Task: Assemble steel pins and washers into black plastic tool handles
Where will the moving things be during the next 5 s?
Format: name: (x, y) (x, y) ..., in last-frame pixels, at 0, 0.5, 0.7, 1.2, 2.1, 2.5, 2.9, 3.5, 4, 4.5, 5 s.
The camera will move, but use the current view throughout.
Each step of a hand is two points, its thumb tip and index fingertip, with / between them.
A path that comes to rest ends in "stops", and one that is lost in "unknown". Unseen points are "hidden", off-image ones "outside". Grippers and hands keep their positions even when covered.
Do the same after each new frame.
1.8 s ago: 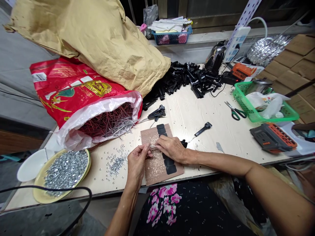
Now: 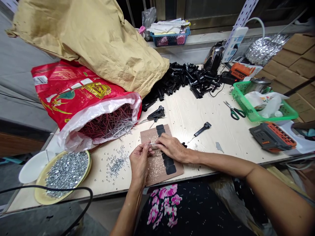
black plastic handle with steel pin: (166, 146) (164, 145) (170, 142) (183, 130) (181, 128) (178, 138) (194, 132) (200, 135) stops
black plastic handle with steel pin: hidden hidden hidden hidden hidden hidden hidden (150, 113) (156, 119) (150, 143) (153, 142)
left hand: (150, 143)/(150, 143) (151, 144)/(151, 143) (147, 142)/(152, 141) (142, 143)/(147, 141) (145, 144)/(149, 141) (145, 144)/(148, 141) (144, 145)/(149, 143) (118, 158)/(121, 154) (129, 149)/(133, 150) (125, 145)/(127, 146) (129, 145)/(128, 143)
right hand: (158, 146)/(157, 145) (157, 143)/(160, 147) (160, 141)/(160, 143) (169, 132)/(170, 133) (171, 143)/(174, 148) (171, 143)/(171, 146) (181, 134)/(181, 133) (149, 120)/(150, 121) (149, 118)/(148, 118) (139, 145)/(133, 143) (141, 145)/(136, 142)

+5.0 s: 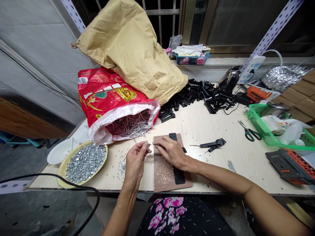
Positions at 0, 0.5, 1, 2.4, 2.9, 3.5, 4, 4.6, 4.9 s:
black plastic handle with steel pin: (169, 147) (171, 146) (172, 147) (176, 147) (176, 146) (187, 142) (192, 149) (191, 151) (179, 147)
left hand: (149, 145)/(146, 143) (151, 143)/(149, 141) (152, 143)/(151, 141) (157, 146)/(155, 145) (157, 145)/(155, 143) (149, 145)/(148, 143) (142, 141)/(143, 140) (147, 139)/(148, 141) (153, 139)/(153, 141)
right hand: (158, 147)/(153, 144) (160, 147)/(156, 144) (161, 147)/(158, 145) (164, 147)/(164, 147) (164, 146)/(164, 146) (177, 140)/(175, 140) (183, 146)/(180, 146) (180, 148)/(177, 148) (169, 146)/(165, 143)

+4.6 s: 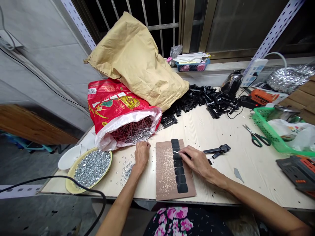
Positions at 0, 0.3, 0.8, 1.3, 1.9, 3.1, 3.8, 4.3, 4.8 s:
black plastic handle with steel pin: (193, 157) (180, 153) (178, 152) (179, 152) (179, 154) (178, 154) (183, 155) (182, 155) (195, 148)
left hand: (150, 145)/(151, 147) (155, 145)/(155, 147) (158, 148)/(156, 147) (161, 149)/(159, 148) (162, 150)/(160, 149) (163, 150)/(161, 150) (168, 151)/(166, 151) (169, 151)/(167, 151) (165, 150)/(165, 148)
right hand: (182, 155)/(179, 154) (171, 152)/(167, 150) (167, 151)/(163, 148) (168, 151)/(168, 151) (168, 152)/(169, 153) (168, 151)/(168, 153) (173, 153)/(174, 154) (173, 154)/(171, 153) (185, 146)/(184, 147)

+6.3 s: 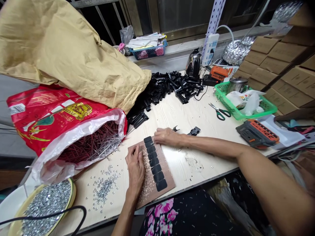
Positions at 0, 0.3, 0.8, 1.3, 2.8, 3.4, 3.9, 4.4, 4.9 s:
black plastic handle with steel pin: (169, 134) (169, 136) (168, 138) (176, 130) (174, 140) stops
black plastic handle with steel pin: hidden hidden hidden hidden (121, 181) (130, 177) (134, 173) (134, 171) (137, 171)
left hand: (141, 154)/(140, 143) (139, 154)/(134, 144) (138, 154)/(133, 144) (136, 155)/(132, 146) (113, 175)/(116, 171) (118, 174)/(119, 167) (122, 173)/(124, 169) (124, 172)/(126, 169) (128, 170)/(131, 169)
right hand: (158, 147)/(161, 149) (158, 151)/(162, 154) (155, 147)/(157, 151) (161, 136)/(164, 135) (126, 174)/(121, 172) (130, 171)/(130, 169) (135, 168)/(136, 168) (133, 169)/(136, 167) (135, 166)/(139, 167)

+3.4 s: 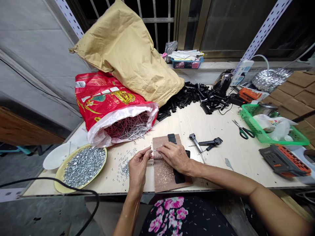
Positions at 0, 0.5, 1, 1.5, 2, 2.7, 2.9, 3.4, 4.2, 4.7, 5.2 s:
black plastic handle with steel pin: (171, 152) (172, 152) (172, 150) (173, 151) (188, 134) (188, 136) (192, 153) (216, 143) (219, 139) stops
black plastic handle with steel pin: hidden hidden hidden hidden hidden hidden hidden hidden (171, 122) (178, 134) (170, 154)
left hand: (151, 151)/(149, 148) (153, 152)/(152, 151) (154, 152)/(154, 151) (158, 152)/(157, 152) (165, 150)/(159, 144) (162, 151)/(158, 145) (162, 150)/(158, 145) (162, 151)/(158, 146) (133, 166)/(134, 161) (139, 157)/(142, 158) (148, 152)/(147, 151)
right hand: (160, 153)/(158, 152) (163, 152)/(163, 153) (161, 152)/(162, 152) (163, 151)/(165, 153) (178, 135)/(180, 135) (179, 144)/(179, 146) (182, 156)/(183, 157) (201, 141)/(202, 144) (164, 125)/(164, 126) (172, 135)/(166, 132) (159, 155)/(153, 152)

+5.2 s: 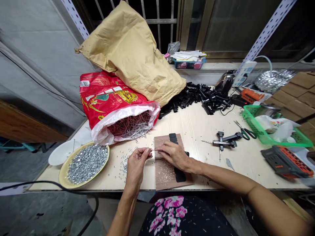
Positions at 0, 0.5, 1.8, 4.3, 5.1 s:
black plastic handle with steel pin: (171, 152) (173, 152) (182, 149) (209, 145) (214, 147)
left hand: (150, 149)/(148, 149) (154, 150)/(152, 149) (166, 149)/(163, 147) (166, 146)/(161, 142) (168, 139)/(165, 137)
right hand: (161, 153)/(155, 151) (164, 152)/(158, 150) (170, 149)/(170, 151) (198, 148)/(200, 149) (169, 120)/(167, 116)

